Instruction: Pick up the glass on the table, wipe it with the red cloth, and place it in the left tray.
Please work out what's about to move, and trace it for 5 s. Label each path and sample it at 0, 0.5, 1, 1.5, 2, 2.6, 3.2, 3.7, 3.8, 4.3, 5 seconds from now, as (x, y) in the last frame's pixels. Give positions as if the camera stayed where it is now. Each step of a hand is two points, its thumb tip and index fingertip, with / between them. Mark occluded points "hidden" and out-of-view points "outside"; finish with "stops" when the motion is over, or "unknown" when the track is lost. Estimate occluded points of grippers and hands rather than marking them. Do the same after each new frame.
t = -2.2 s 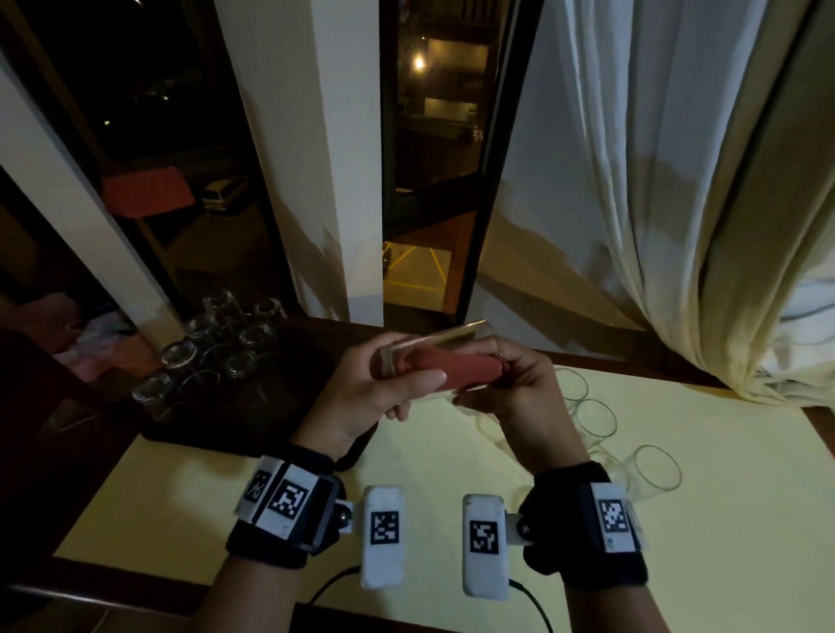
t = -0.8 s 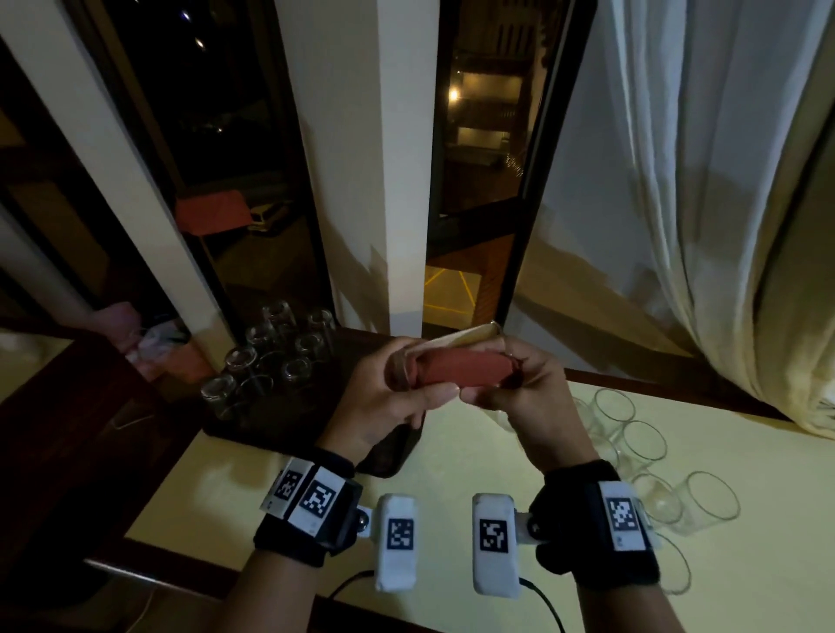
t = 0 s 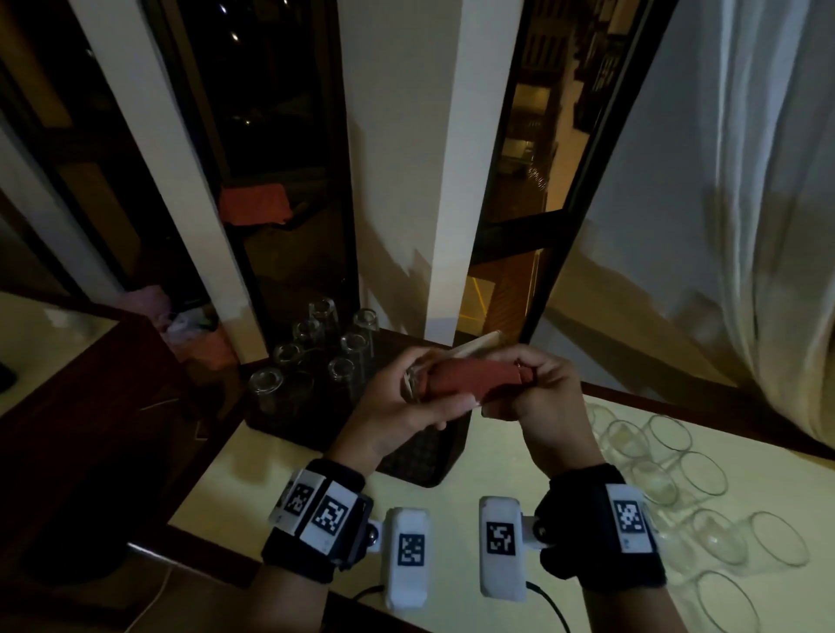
red cloth: (472, 380) (428, 417) (458, 413) (482, 437) (541, 454) (807, 589) outside outside outside (785, 376) (813, 196)
clear drinking glass: (459, 372) (402, 414) (313, 410) (329, 406) (326, 404) hidden hidden hidden hidden hidden hidden
clear drinking glass: (643, 486) (643, 486) (643, 486) (643, 486) (643, 486) (643, 486) (646, 484) (640, 485) (628, 474) (649, 351) (720, 210)
left hand: (475, 407)/(454, 356) (406, 444)/(401, 386) (328, 436)/(320, 399) (335, 432)/(324, 392) (364, 417)/(339, 379) (609, 517)/(610, 504) (675, 513)/(627, 456) (665, 512)/(631, 449) (650, 499)/(615, 446) (644, 308)/(624, 299) (719, 130)/(749, 155)
right hand: (483, 410)/(479, 371) (427, 429)/(438, 409) (470, 409)/(470, 401) (495, 434)/(493, 424) (561, 461)/(550, 443) outside/(821, 595) outside outside outside (819, 377)/(768, 388) (788, 219)/(817, 199)

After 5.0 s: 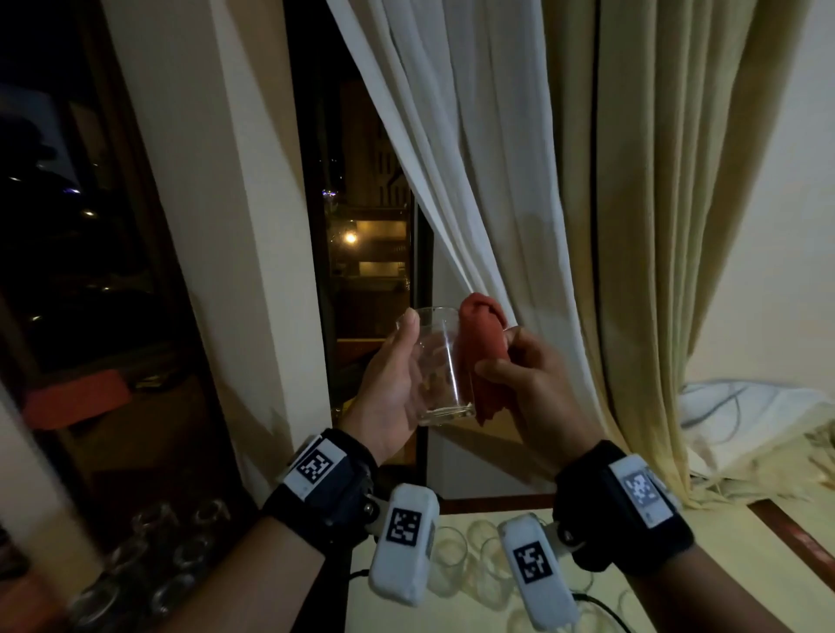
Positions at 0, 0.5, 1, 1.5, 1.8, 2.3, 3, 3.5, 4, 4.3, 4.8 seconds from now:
red cloth: (484, 350) (506, 367) (509, 378) (504, 370) (499, 378) (491, 378) (498, 355) (495, 351) (487, 342) (487, 336) (462, 340)
clear drinking glass: (440, 365) (452, 377) (475, 374) (488, 360) (471, 367) (466, 365) (472, 350) (465, 348) (462, 337) (459, 338) (434, 341)
left hand: (411, 315)/(445, 322) (423, 319)/(435, 320) (474, 314)/(448, 311) (469, 320)/(466, 308) (490, 321)/(467, 316) (489, 320)/(445, 314) (473, 309)/(437, 296) (483, 307)/(430, 284) (479, 289)/(447, 282) (459, 303)/(425, 281) (454, 300)/(422, 288)
right hand: (477, 368)/(486, 352) (489, 363)/(493, 331) (510, 332)/(472, 319) (522, 321)/(481, 314) (506, 329)/(469, 318) (501, 327)/(459, 320) (504, 317)/(485, 287) (502, 314)/(485, 284) (494, 303)/(463, 285) (490, 309)/(473, 287) (464, 304)/(449, 272)

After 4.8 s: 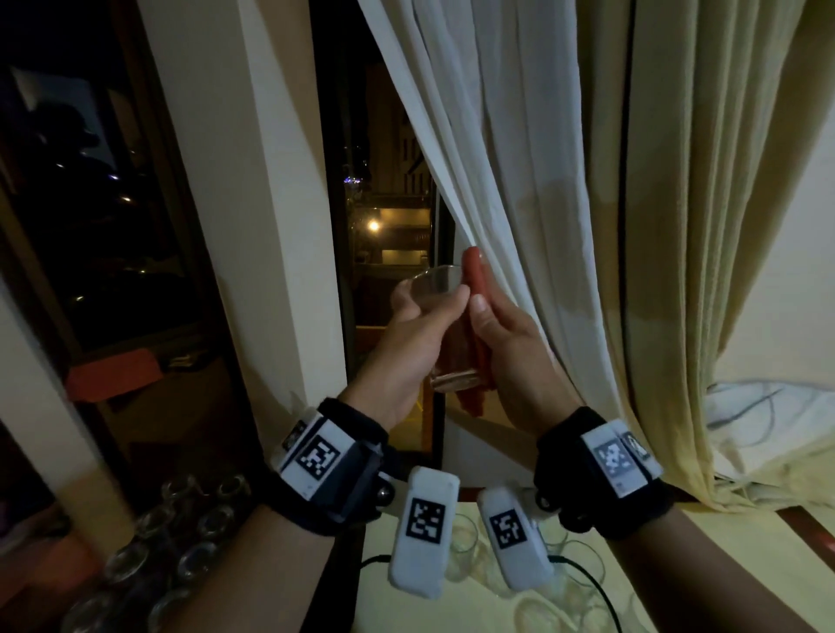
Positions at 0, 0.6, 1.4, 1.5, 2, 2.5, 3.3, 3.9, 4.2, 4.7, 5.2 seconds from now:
clear drinking glass: (447, 329) (458, 316) (460, 315) (462, 317) (448, 328) (450, 328) (442, 331) (450, 322) (455, 322) (451, 328) (443, 335)
left hand: (469, 288)/(437, 276) (470, 279)/(433, 270) (465, 268)/(459, 275) (452, 273)/(439, 273) (452, 285)/(420, 265) (473, 285)/(421, 271) (453, 286)/(432, 281) (453, 269)/(428, 277) (455, 282)/(446, 288) (436, 298)/(450, 300) (463, 301)/(455, 297)
right hand: (479, 292)/(464, 260) (498, 287)/(446, 285) (497, 279)/(451, 273) (495, 276)/(458, 263) (480, 293)/(458, 274) (482, 293)/(457, 274) (473, 294)/(446, 274) (481, 288)/(455, 271) (488, 291)/(446, 281) (479, 294)/(466, 268) (470, 294)/(469, 264)

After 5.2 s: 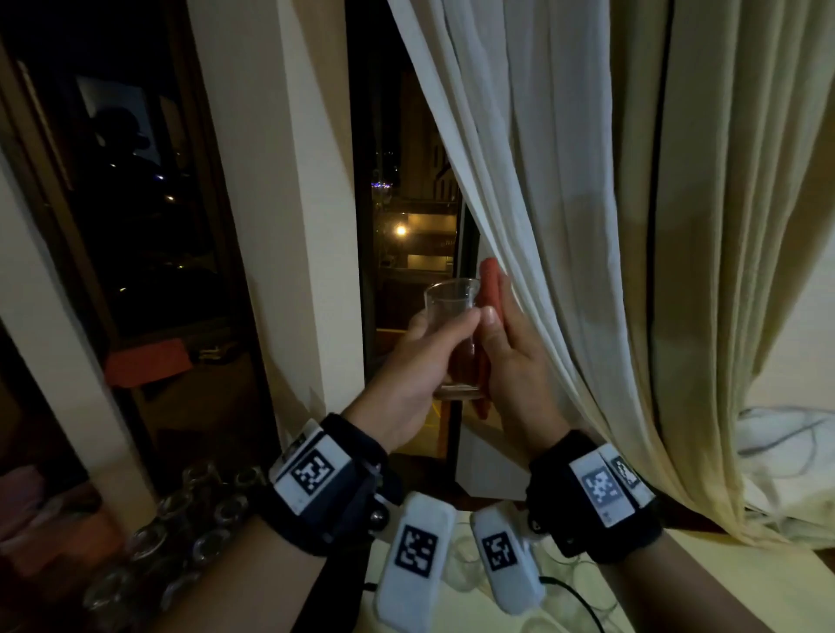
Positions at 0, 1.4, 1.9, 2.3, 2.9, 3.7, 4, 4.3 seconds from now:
red cloth: (487, 333) (493, 328) (502, 322) (496, 339) (503, 350) (466, 376) (476, 366) (477, 378)
clear drinking glass: (458, 339) (450, 317) (466, 330) (455, 323) (466, 346) (438, 335) (439, 338) (438, 370)
left hand: (478, 306)/(472, 302) (476, 354)/(439, 279) (473, 352)/(453, 285) (477, 357)/(444, 288) (489, 388)/(444, 329) (445, 324)/(447, 318) (448, 347)/(429, 303) (442, 384)/(433, 336)
right hand: (486, 300)/(488, 270) (521, 279)/(483, 271) (528, 279)/(486, 275) (524, 287)/(483, 287) (481, 339)/(487, 304) (449, 359)/(439, 322) (460, 362)/(458, 312) (467, 369)/(459, 332)

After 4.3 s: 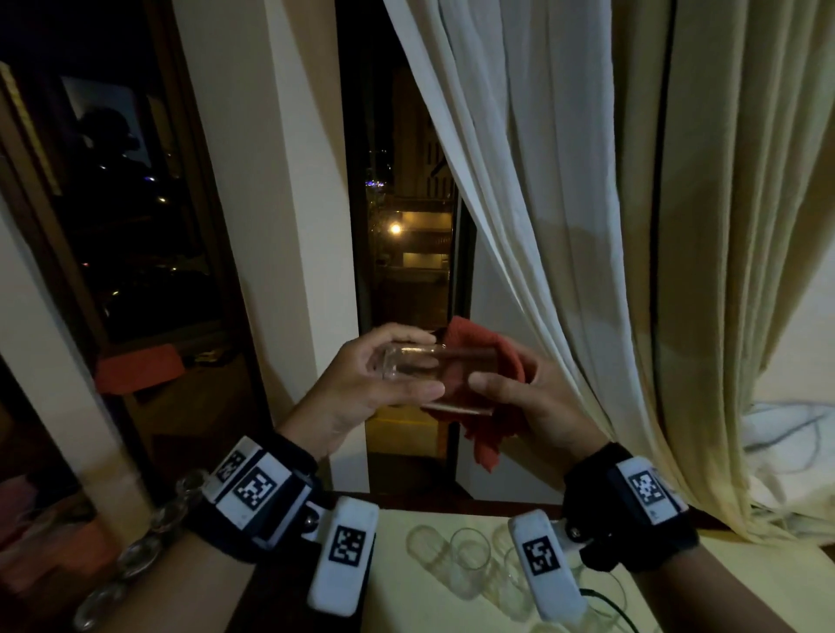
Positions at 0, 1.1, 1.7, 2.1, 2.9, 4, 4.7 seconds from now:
red cloth: (480, 385) (479, 379) (441, 348) (436, 346) (434, 328) (431, 324) (422, 338)
clear drinking glass: (440, 377) (433, 366) (429, 344) (425, 336) (422, 327) (423, 317) (415, 327)
left hand: (444, 393)/(433, 341) (434, 370)/(423, 333) (421, 347)/(409, 306) (426, 369)/(420, 308) (432, 375)/(413, 287) (434, 365)/(416, 285) (425, 384)/(416, 291)
right hand: (470, 376)/(460, 336) (495, 401)/(458, 361) (447, 394)/(436, 333) (445, 372)/(440, 345) (434, 359)/(440, 320) (442, 356)/(447, 326) (429, 369)/(432, 340)

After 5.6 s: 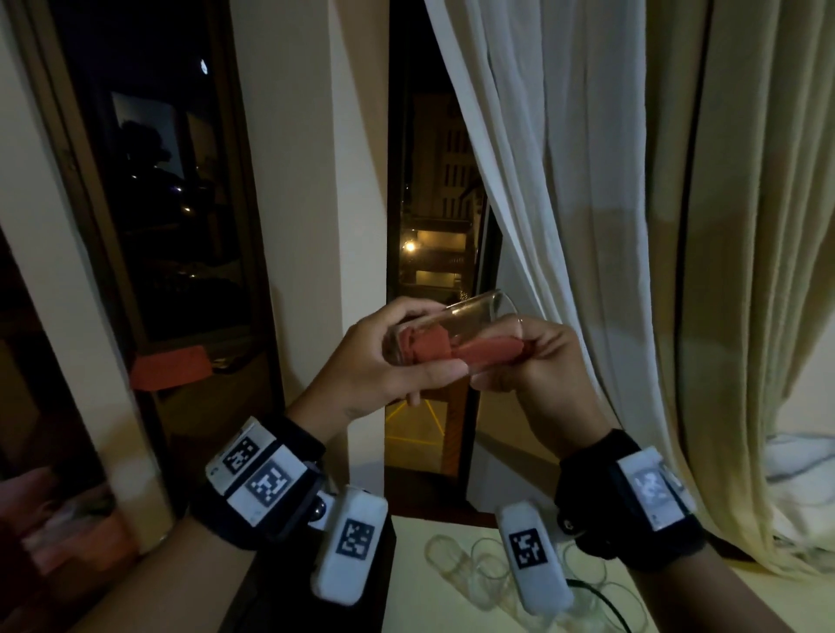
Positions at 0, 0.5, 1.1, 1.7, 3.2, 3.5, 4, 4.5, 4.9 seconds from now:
red cloth: (462, 350) (454, 356) (415, 388) (333, 566) (409, 520) (418, 519) (418, 523) (421, 543) (468, 596)
clear drinking glass: (455, 334) (446, 343) (406, 379) (323, 564) (292, 524) (300, 511) (314, 499) stops
left hand: (456, 370)/(449, 308) (447, 389)/(436, 310) (409, 415)/(406, 352) (330, 597)/(323, 518) (309, 560)/(305, 527) (316, 543)/(308, 512) (330, 513)/(309, 479) (341, 522)/(320, 478) (374, 617)/(373, 610)
right hand: (468, 376)/(474, 356) (456, 384)/(461, 355) (417, 409)/(419, 395) (350, 600)/(347, 568) (423, 529)/(426, 519) (437, 534)/(435, 515) (429, 532)/(433, 519) (431, 555)/(436, 540) (481, 617)/(490, 601)

